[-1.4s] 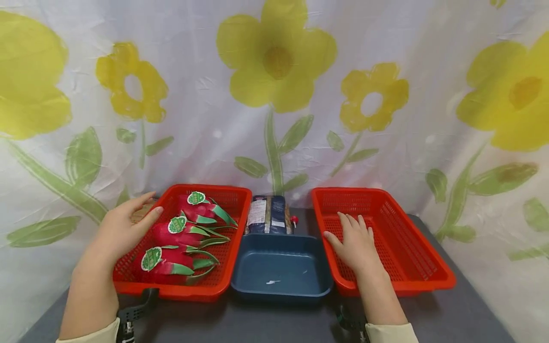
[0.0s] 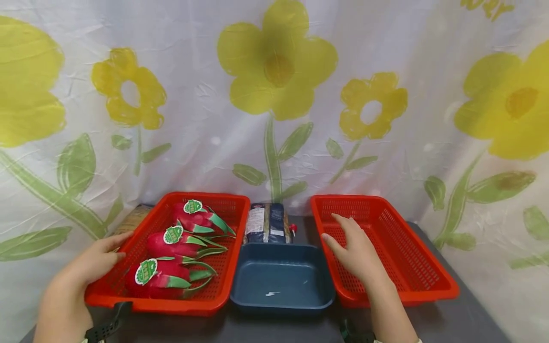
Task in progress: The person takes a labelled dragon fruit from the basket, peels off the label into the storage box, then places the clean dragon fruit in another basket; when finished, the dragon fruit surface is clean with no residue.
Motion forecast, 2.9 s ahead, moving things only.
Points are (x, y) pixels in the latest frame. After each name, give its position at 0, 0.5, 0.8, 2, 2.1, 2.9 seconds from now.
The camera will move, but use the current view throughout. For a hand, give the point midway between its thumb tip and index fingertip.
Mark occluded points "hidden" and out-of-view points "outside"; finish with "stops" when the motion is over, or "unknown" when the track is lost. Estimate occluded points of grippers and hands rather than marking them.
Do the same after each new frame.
pink dragon fruit: (159, 278) (159, 278) (159, 278) (161, 273) (162, 274) (180, 239)
green and white label: (146, 272) (146, 272) (146, 272) (146, 272) (149, 266) (175, 216)
right hand: (321, 226) (302, 215) (255, 208) (173, 288) (175, 284) (203, 236)

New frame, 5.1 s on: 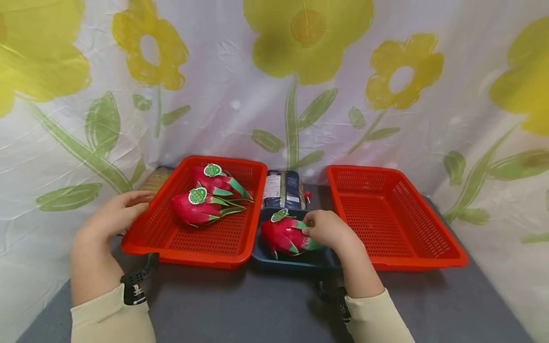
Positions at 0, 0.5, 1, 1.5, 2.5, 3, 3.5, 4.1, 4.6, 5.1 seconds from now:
pink dragon fruit: (287, 235) (289, 235) (287, 237) (287, 236) (298, 230) (302, 298) (301, 305) (296, 302) (290, 299) (289, 300)
green and white label: (280, 215) (285, 215) (284, 217) (283, 218) (299, 203) (297, 274) (295, 282) (291, 277) (296, 240) (290, 254)
left hand: (147, 197) (160, 172) (241, 194) (264, 212) (260, 207) (286, 285) (288, 291) (282, 291) (277, 291) (277, 293)
right hand: (296, 231) (300, 231) (300, 231) (300, 230) (313, 223) (316, 285) (303, 274) (281, 266) (290, 237) (285, 253)

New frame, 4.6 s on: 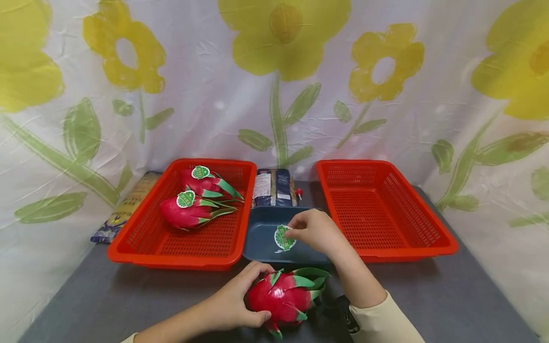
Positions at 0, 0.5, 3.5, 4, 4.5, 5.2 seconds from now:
pink dragon fruit: (281, 298) (280, 299) (382, 231) (381, 236) (372, 235) (372, 235)
green and white label: (285, 237) (281, 253) hidden (282, 254) stops
left hand: (268, 290) (268, 293) (368, 219) (364, 229) (278, 181) (115, 195)
right hand: (279, 235) (277, 251) (423, 217) (422, 218) unknown

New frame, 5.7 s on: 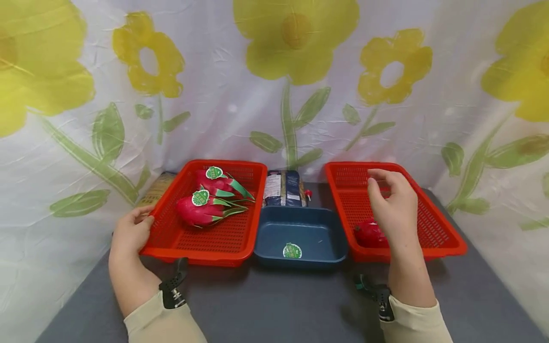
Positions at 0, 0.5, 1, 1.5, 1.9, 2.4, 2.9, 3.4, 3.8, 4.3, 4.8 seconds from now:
pink dragon fruit: (201, 210) (201, 210) (200, 210) (199, 216) (197, 219) (204, 195) (264, 232) (287, 286) (292, 285) stops
green and white label: (200, 197) (200, 197) (200, 197) (200, 211) (194, 207) (211, 180) (273, 215) (290, 269) (296, 268) (299, 268) (300, 267)
left hand: (149, 212) (150, 211) (149, 212) (150, 212) (150, 212) (150, 212) (149, 211) (150, 210) (144, 207) (196, 175) (280, 260)
right hand: (361, 174) (262, 190) (210, 207) (212, 216) (209, 218) (227, 196) (289, 231) (305, 279) (309, 276) stops

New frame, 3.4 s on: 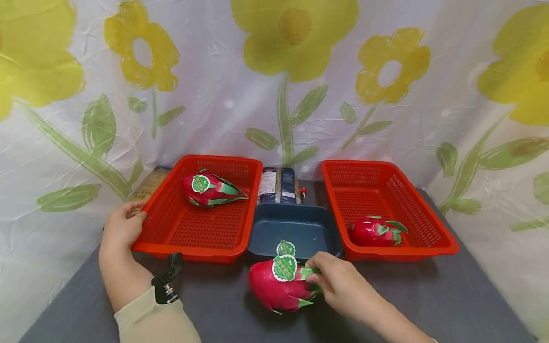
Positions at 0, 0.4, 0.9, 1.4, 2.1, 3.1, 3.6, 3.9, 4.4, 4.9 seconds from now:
pink dragon fruit: (280, 284) (286, 283) (286, 283) (289, 283) (291, 284) (291, 283) (291, 283) (291, 283) (294, 287) (295, 287)
green and white label: (284, 268) (290, 266) (292, 266) (294, 266) (292, 267) (304, 240) stops
left hand: (142, 207) (136, 203) (190, 172) (274, 258) (277, 275) (275, 276) (275, 276) (278, 275) (285, 275) (284, 278)
right hand: (299, 277) (303, 274) (303, 273) (303, 274) (283, 262) (299, 240) (300, 228) (288, 224) (368, 190) (424, 199)

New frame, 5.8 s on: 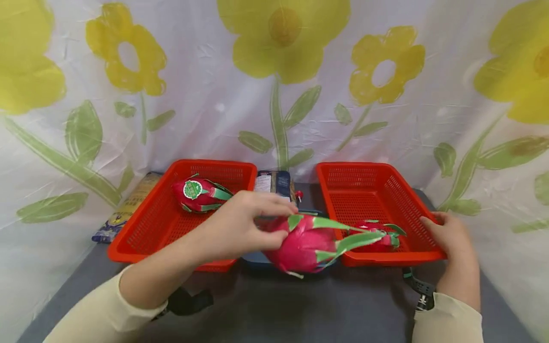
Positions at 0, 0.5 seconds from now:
pink dragon fruit: (304, 244) (347, 183)
left hand: (288, 226) (329, 175)

